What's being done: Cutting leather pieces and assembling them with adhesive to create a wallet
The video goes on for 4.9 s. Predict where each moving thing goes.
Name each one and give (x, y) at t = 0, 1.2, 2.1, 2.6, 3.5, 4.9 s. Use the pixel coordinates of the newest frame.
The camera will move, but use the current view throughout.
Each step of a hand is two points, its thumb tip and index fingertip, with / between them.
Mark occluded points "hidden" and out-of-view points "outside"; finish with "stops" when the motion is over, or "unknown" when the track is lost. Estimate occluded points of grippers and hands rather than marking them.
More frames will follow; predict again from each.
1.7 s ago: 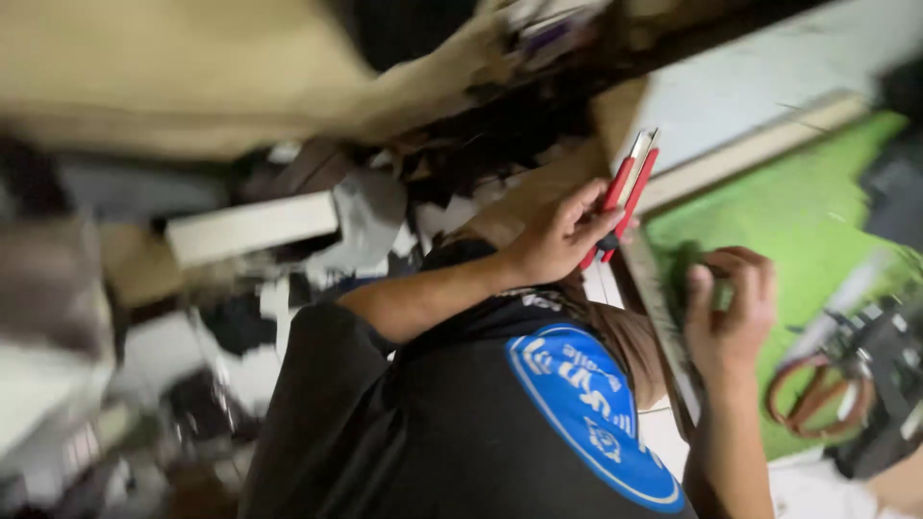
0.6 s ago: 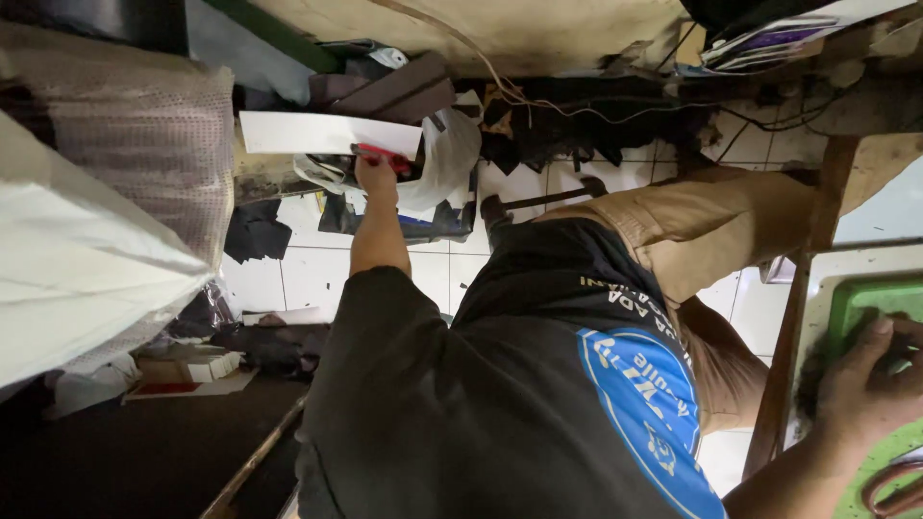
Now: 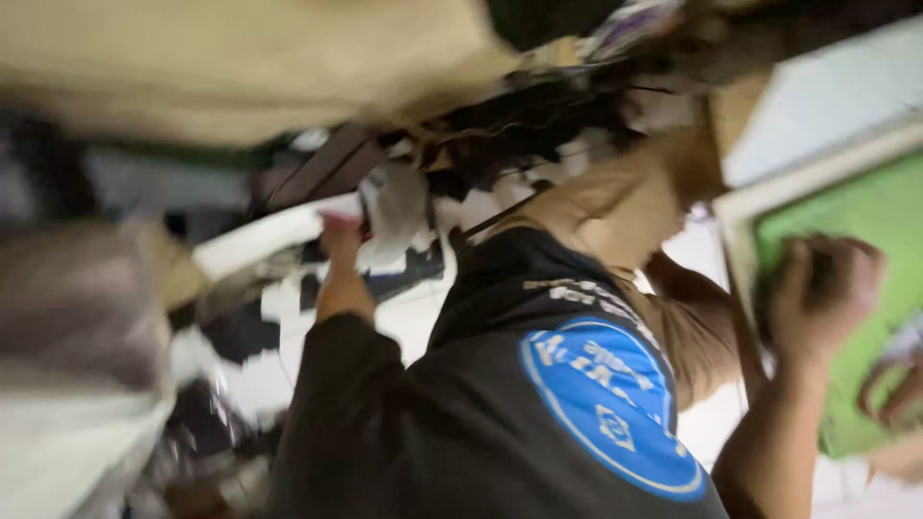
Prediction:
steel ruler: hidden (860, 261) (872, 248) (861, 268) (872, 241) (872, 241)
large brown-handled scissors: (894, 386) (918, 293) (886, 320) stops
left hand: (364, 210)/(317, 191) outside outside outside outside outside
right hand: (805, 246)/(809, 255) (904, 322)/outside (915, 270)/outside outside (913, 275)/(912, 278) (918, 287)/outside

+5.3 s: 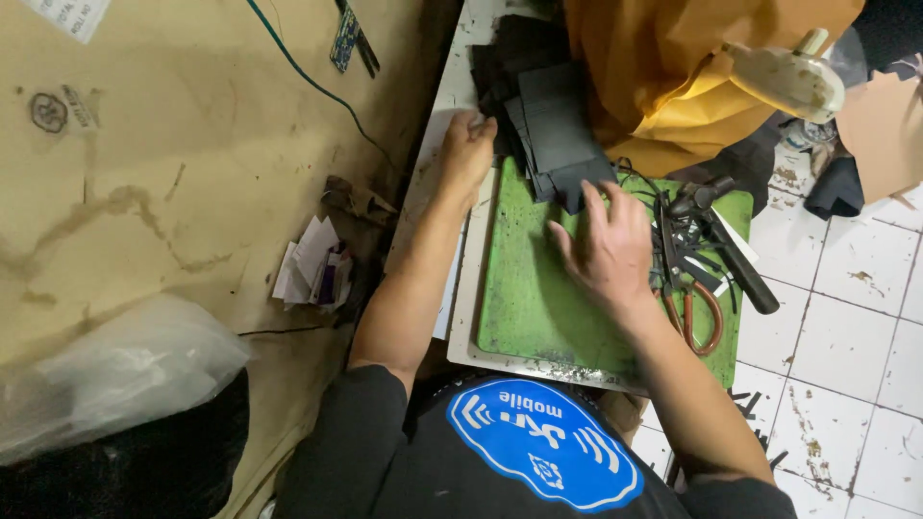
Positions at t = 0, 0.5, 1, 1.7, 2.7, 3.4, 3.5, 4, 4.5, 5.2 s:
loose pile of black leather pieces: (554, 124) (550, 76) (577, 65) (570, 47) (590, 43) (576, 55) (573, 52) (564, 70) (570, 114) (570, 114)
stack of brown and navy leather panels: hidden hidden (515, 78) (521, 63) (523, 49) (493, 74) (480, 82) (461, 165) (565, 256) (611, 260)
left hand: (491, 116)/(479, 111) (488, 109)/(486, 99) (482, 78)/(472, 69) (511, 59)/(524, 64) (519, 49)/(510, 55) (478, 85)/(454, 76) (467, 93)/(445, 86) (440, 172)/(434, 147) (551, 274)/(544, 242) (586, 246)/(536, 195)
right hand: (554, 222)/(586, 182) (548, 135)/(569, 73) (575, 125)/(553, 50) (510, 111)/(545, 63) (562, 100)/(555, 45) (578, 86)/(579, 28) (577, 84)/(582, 26) (537, 92)/(528, 57) (577, 286)/(588, 246) (583, 309)/(604, 259)

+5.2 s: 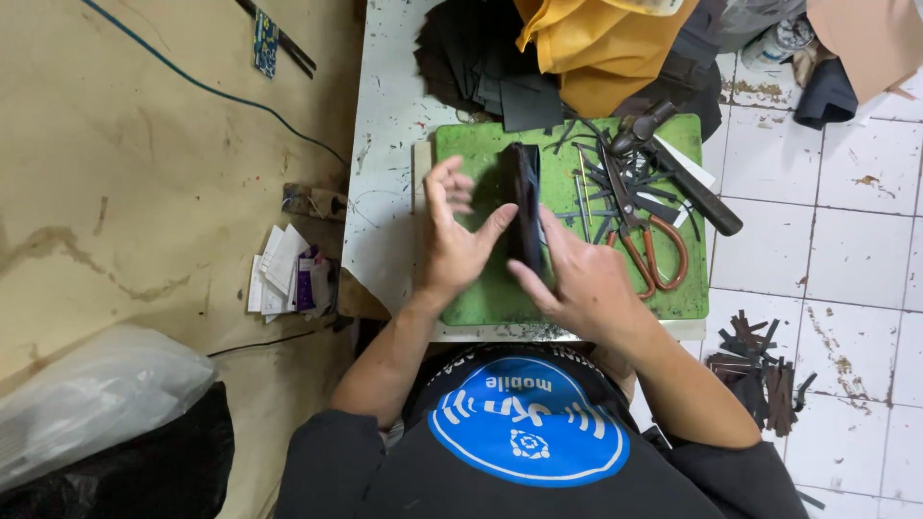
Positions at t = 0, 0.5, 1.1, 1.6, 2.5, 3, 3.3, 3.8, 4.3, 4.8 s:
stack of brown and navy leather panels: (524, 209) (528, 194) (538, 193) stops
left hand: (511, 201)/(454, 159) (535, 204)/(512, 179) (534, 209)/(514, 174) stops
right hand: (517, 265)/(531, 210) (542, 227)/(548, 190) (552, 217)/(553, 192) (552, 215)/(554, 191) (554, 206)/(548, 189) (557, 210)/(550, 192) (566, 210)/(559, 168) (547, 211)/(549, 192) (561, 206)/(554, 193) (559, 197)/(548, 189)

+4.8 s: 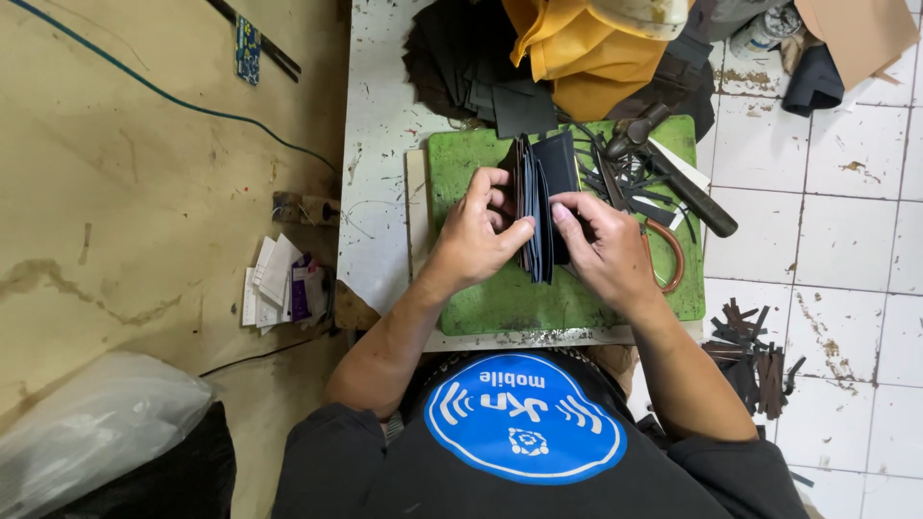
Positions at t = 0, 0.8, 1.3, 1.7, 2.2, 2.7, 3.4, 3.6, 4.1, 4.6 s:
right hand: (560, 209)/(549, 200) (555, 217)/(550, 205) (553, 219)/(552, 206) (555, 218)/(552, 203) (581, 212)/(555, 199) (552, 219)/(549, 204) (557, 219)/(551, 203) (568, 215)/(558, 184) (550, 220)/(549, 206) (551, 222)/(551, 201)

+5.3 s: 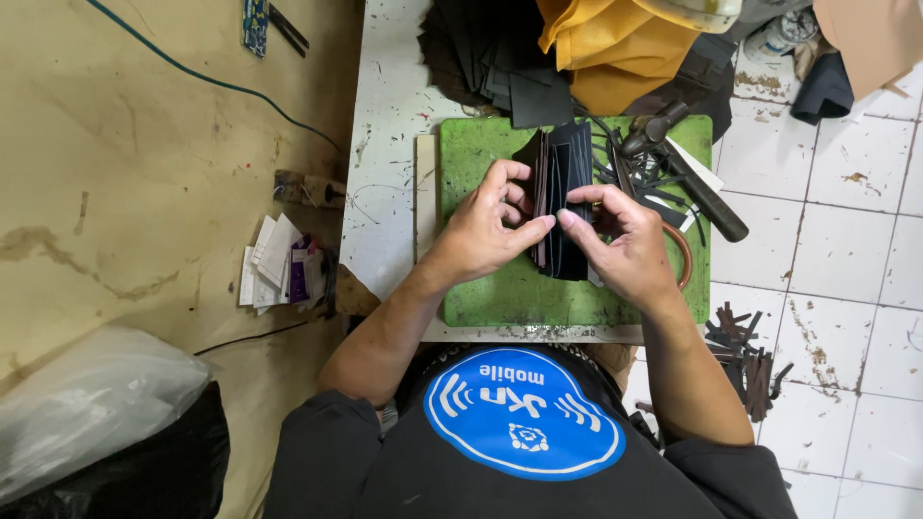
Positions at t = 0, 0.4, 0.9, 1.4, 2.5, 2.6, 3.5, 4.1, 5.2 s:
stack of brown and navy leather panels: (561, 200) (565, 200) (564, 200) (562, 200) (560, 200) (560, 200) (563, 200) (523, 222) (537, 215)
left hand: (548, 226)/(530, 175) (552, 227)/(529, 176) (554, 232)/(527, 178) (550, 233)/(523, 178) (543, 236)/(522, 184) (544, 236)/(523, 186) (544, 233)/(523, 191) (555, 212)/(484, 155) (413, 100)/(404, 58)
right hand: (567, 216)/(568, 197) (586, 210)/(566, 189) (577, 203)/(564, 194) (566, 206)/(558, 199) (563, 211)/(555, 186) (564, 209)/(551, 194) (554, 222)/(556, 195) (536, 237)/(562, 167) (548, 224)/(589, 154)

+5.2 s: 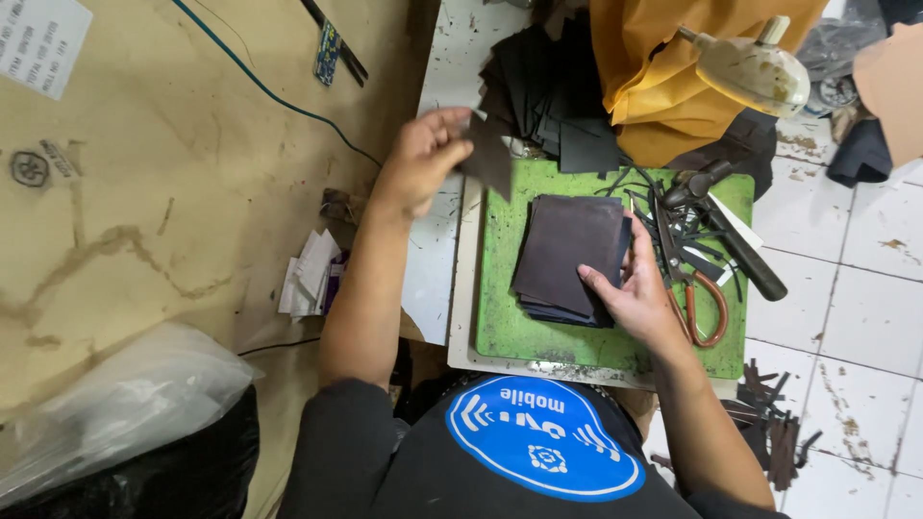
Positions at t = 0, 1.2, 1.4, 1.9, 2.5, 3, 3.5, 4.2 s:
loose pile of black leather pieces: (555, 101) (527, 85) (546, 72) (577, 44) (540, 95) (570, 130) stops
small dark brown leather piece: (485, 153) (445, 127) (436, 138) (464, 110) hidden hidden hidden hidden
left hand: (470, 146)/(465, 108) (438, 125)/(415, 106) (425, 135)/(400, 118) (457, 116)/(423, 82) (484, 118)/(457, 86) (558, 256)/(540, 220) (484, 257)/(455, 218) (481, 246)/(467, 255)
right hand: (583, 270)/(628, 208) (503, 133)/(488, 64) (519, 132)/(495, 68) (576, 76)/(549, 28) (530, 160)/(519, 131) (592, 274)/(614, 239) (585, 277)/(605, 258) (587, 282)/(616, 262)

